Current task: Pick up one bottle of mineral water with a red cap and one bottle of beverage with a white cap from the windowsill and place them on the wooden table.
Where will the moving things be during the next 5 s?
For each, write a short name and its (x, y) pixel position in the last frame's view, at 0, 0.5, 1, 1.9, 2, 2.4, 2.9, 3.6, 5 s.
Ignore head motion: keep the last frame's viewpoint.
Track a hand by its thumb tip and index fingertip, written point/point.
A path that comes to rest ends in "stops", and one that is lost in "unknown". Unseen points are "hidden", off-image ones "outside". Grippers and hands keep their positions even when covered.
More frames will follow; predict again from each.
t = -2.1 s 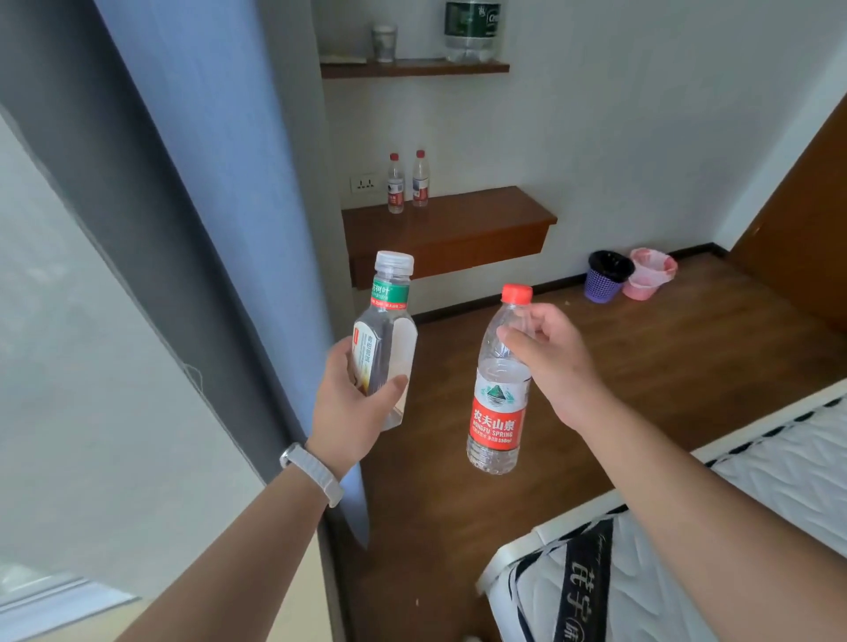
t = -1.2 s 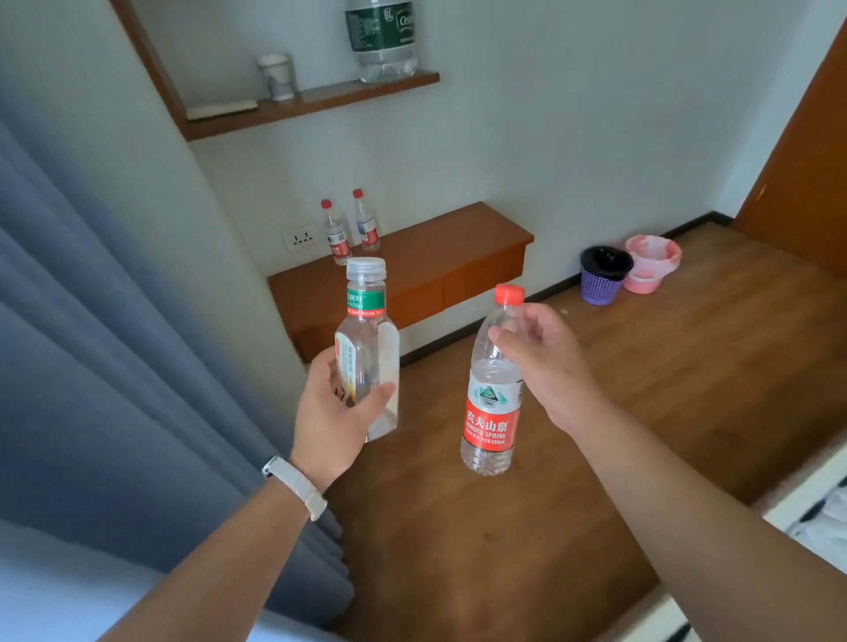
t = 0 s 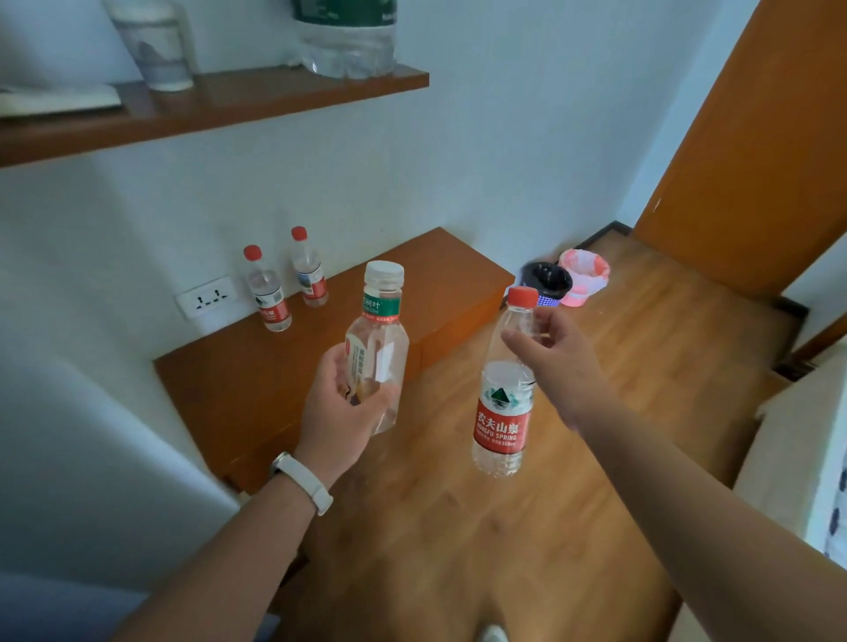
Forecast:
white-capped beverage bottle: (377, 349) (391, 294) (465, 227) (383, 220) (377, 218) (364, 232) (357, 255) (361, 265) (377, 252)
red-capped water bottle: (506, 385) (483, 304) (536, 240) (443, 212) (433, 207) (407, 207) (388, 218) (385, 226) (394, 231)
left hand: (393, 383)/(358, 342) (407, 318)/(371, 288) (475, 248)/(447, 226) (398, 234)/(373, 222) (392, 230)/(367, 220) (383, 243)/(358, 238) (377, 266)/(352, 263) (381, 271)/(348, 266) (398, 214)/(368, 203)
right hand: (505, 330)/(516, 316) (476, 262)/(481, 251) (529, 207)/(529, 200) (430, 190)/(432, 187) (421, 186)/(423, 182) (395, 194)/(396, 186) (378, 217)/(377, 203) (378, 229)/(374, 214) (415, 196)/(391, 188)

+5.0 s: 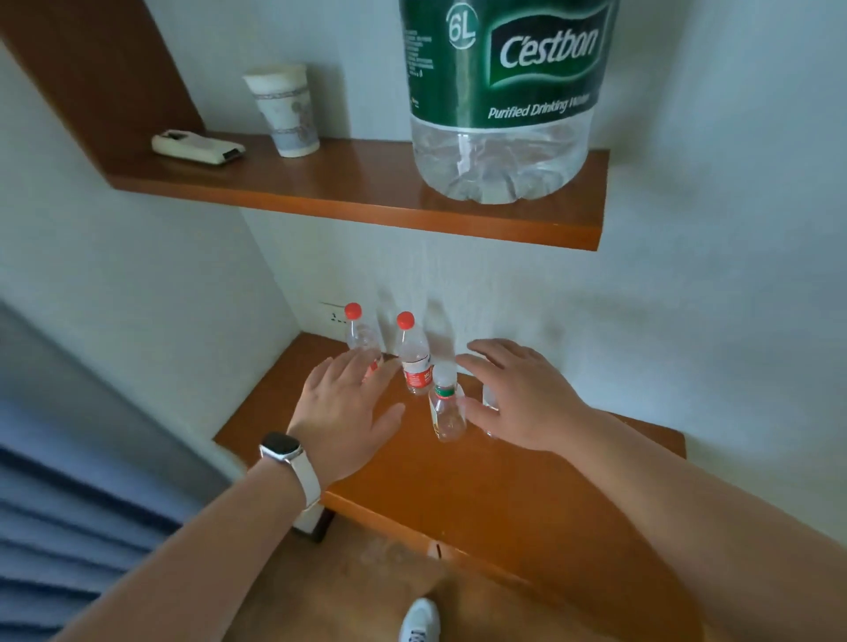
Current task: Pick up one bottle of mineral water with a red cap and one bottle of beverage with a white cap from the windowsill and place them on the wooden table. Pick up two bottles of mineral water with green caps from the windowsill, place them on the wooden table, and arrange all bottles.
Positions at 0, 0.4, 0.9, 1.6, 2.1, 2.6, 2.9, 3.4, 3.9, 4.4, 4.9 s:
left hand: (404, 399)/(397, 355) (305, 472)/(288, 427) outside/(57, 583) unknown
right hand: (460, 395)/(456, 355) (368, 446)/(357, 402) (178, 573)/(176, 503) unknown

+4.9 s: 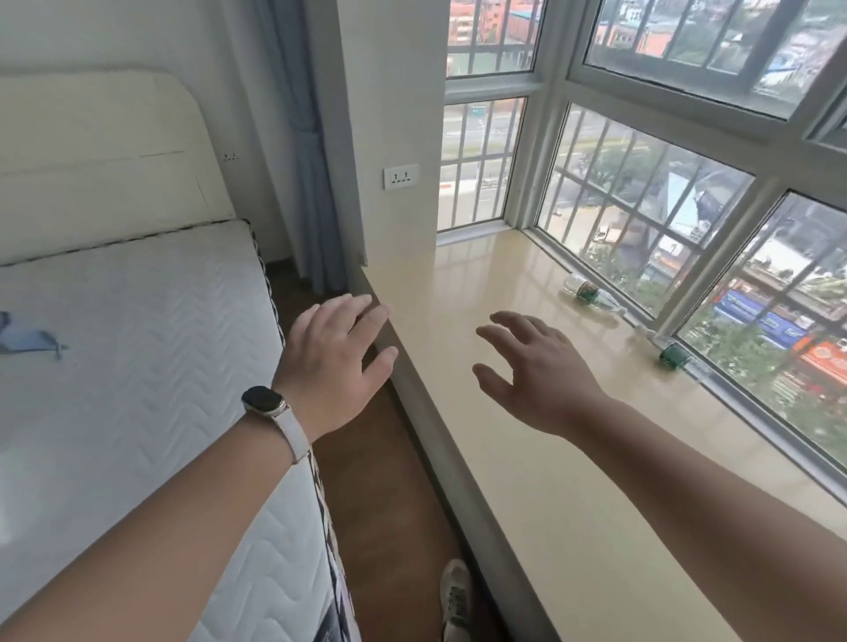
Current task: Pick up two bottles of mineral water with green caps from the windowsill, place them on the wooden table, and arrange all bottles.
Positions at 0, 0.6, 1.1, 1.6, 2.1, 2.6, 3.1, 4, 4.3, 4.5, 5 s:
green-label water bottle: (592, 295) (592, 295) (592, 295) (592, 295) (592, 295) (592, 295) (597, 297) (591, 298) (615, 283) (631, 277) (661, 237)
green-label water bottle: (672, 356) (672, 356) (672, 356) (672, 356) (672, 356) (672, 356) (670, 352) (651, 343) (662, 329) (680, 316) (711, 278)
left hand: (388, 349)/(378, 316) (488, 233)/(483, 217) (515, 211)/(518, 203) (517, 194)/(526, 193) (581, 227)/(590, 226) (602, 284)/(608, 282) (592, 301)/(608, 288) (585, 297)/(593, 290) (613, 285)/(623, 278) (633, 280)/(638, 270) (660, 244)/(670, 228)
right hand: (480, 370)/(485, 340) (548, 249)/(552, 237) (560, 219)/(572, 214) (549, 202)/(567, 205) (613, 242)/(628, 250) (644, 314)/(658, 315) (664, 348)/(687, 341) (643, 337)/(665, 339) (651, 321)/(674, 326) (665, 305)/(690, 312) (690, 267)/(717, 274)

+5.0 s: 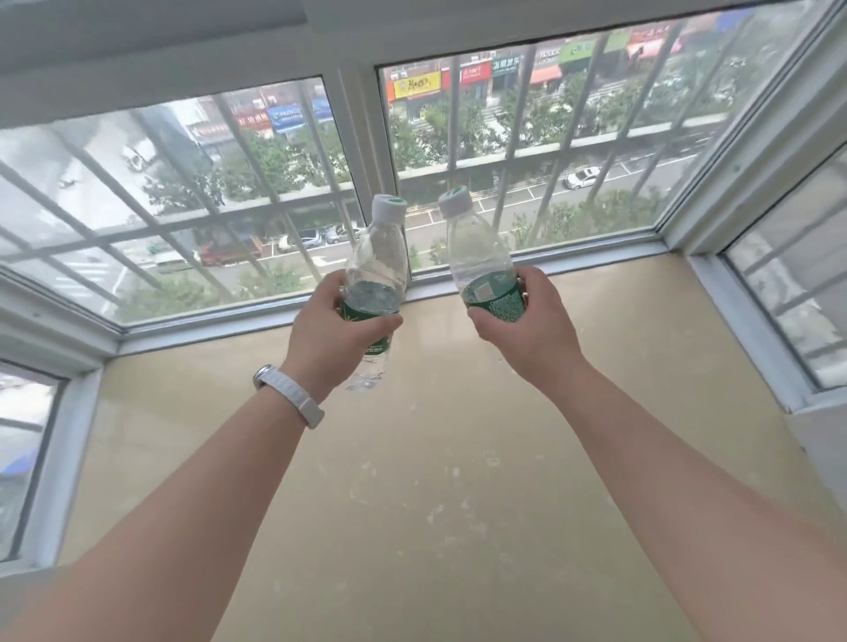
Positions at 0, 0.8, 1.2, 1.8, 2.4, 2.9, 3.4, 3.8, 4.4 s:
green-label water bottle: (372, 294) (374, 509) outside hidden hidden hidden hidden hidden hidden
green-label water bottle: (488, 285) (683, 482) outside hidden hidden hidden hidden hidden hidden
left hand: (398, 317)/(369, 277) (438, 564)/(390, 490) outside/(624, 598) unknown
right hand: (473, 311)/(496, 280) (629, 627)/(733, 594) outside unknown

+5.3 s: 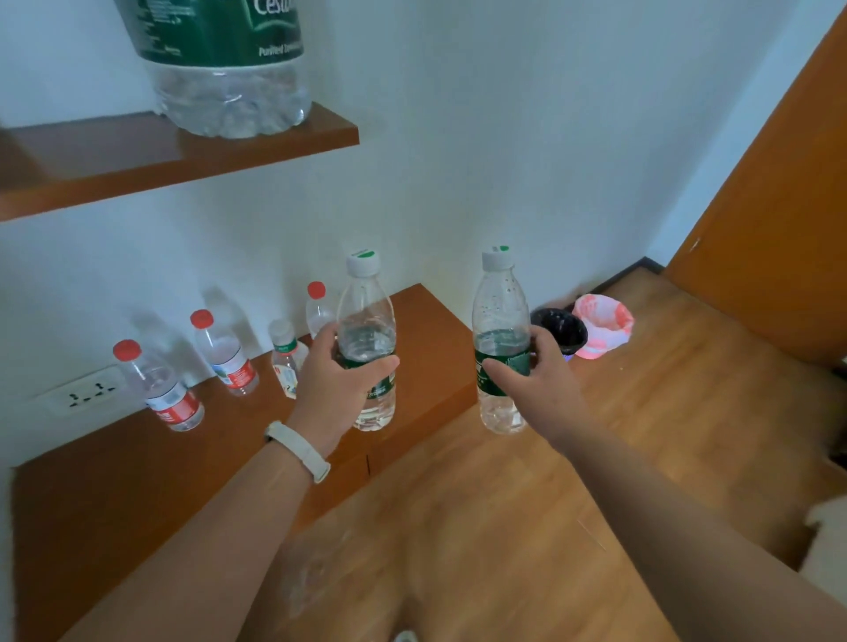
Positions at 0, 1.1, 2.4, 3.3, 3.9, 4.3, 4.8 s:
green-label water bottle: (367, 343) (413, 251) (374, 276) (349, 285) stops
green-label water bottle: (502, 342) (482, 229) (415, 252) (384, 272) stops
left hand: (398, 358)/(367, 326) (437, 253)/(405, 242) (394, 276)/(368, 272) (370, 282)/(342, 283) (380, 297)/(348, 292) (361, 334)/(344, 329) (322, 365)/(276, 374)
right hand: (486, 362)/(510, 331) (476, 238)/(481, 224) (412, 265)/(418, 250) (384, 289)/(384, 268) (394, 290)/(400, 271) (387, 318)/(382, 307) (349, 339)/(335, 311)

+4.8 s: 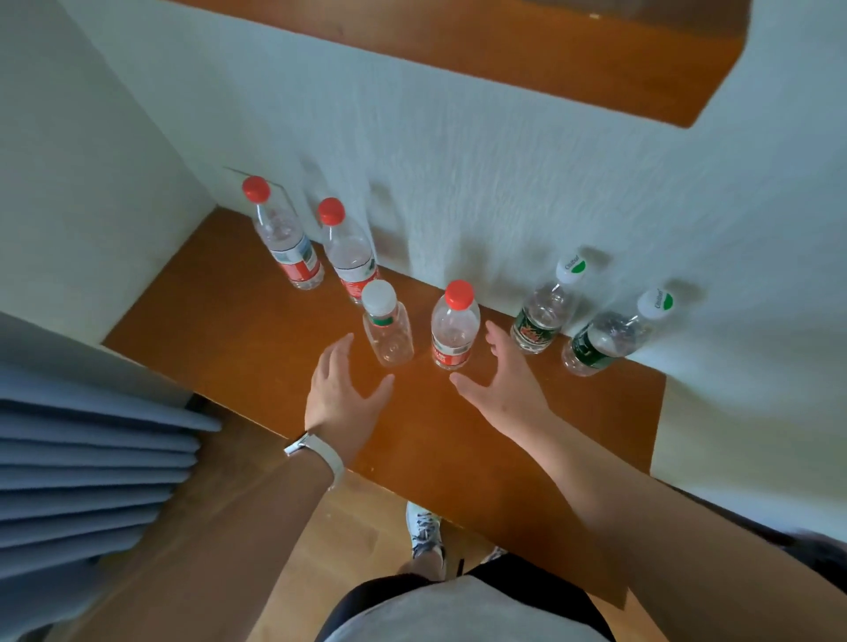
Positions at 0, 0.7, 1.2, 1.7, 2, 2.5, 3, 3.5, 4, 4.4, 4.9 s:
white-capped beverage bottle: (386, 324) (398, 303) (429, 265) stops
red-capped water bottle: (454, 327) (463, 310) (487, 280) stops
red-capped water bottle: (285, 237) (285, 237) (285, 237) (285, 237) (285, 237) (285, 237) (285, 237) (285, 237) (288, 235) (300, 231) (314, 221)
red-capped water bottle: (349, 253) (349, 253) (349, 253) (349, 253) (349, 253) (349, 253) (349, 253) (349, 253) (348, 254) (361, 239) (367, 243)
left hand: (392, 369)/(347, 330) (411, 322)/(390, 280) (443, 282)/(430, 253) (440, 281)/(416, 240) (412, 310)/(394, 272) (342, 347)/(328, 303) (267, 309)/(258, 273) (252, 259)/(243, 219) (287, 249)/(285, 213) (300, 241)/(298, 209) (315, 231)/(310, 194)
right hand: (450, 374)/(485, 320) (443, 325)/(473, 293) (467, 287)/(505, 263) (459, 294)/(500, 268) (478, 290)/(513, 263) (441, 330)/(453, 290) (379, 310)/(401, 277) (315, 279)/(358, 259) (317, 252)/(360, 221) (327, 231)/(370, 206) (335, 235)/(382, 210)

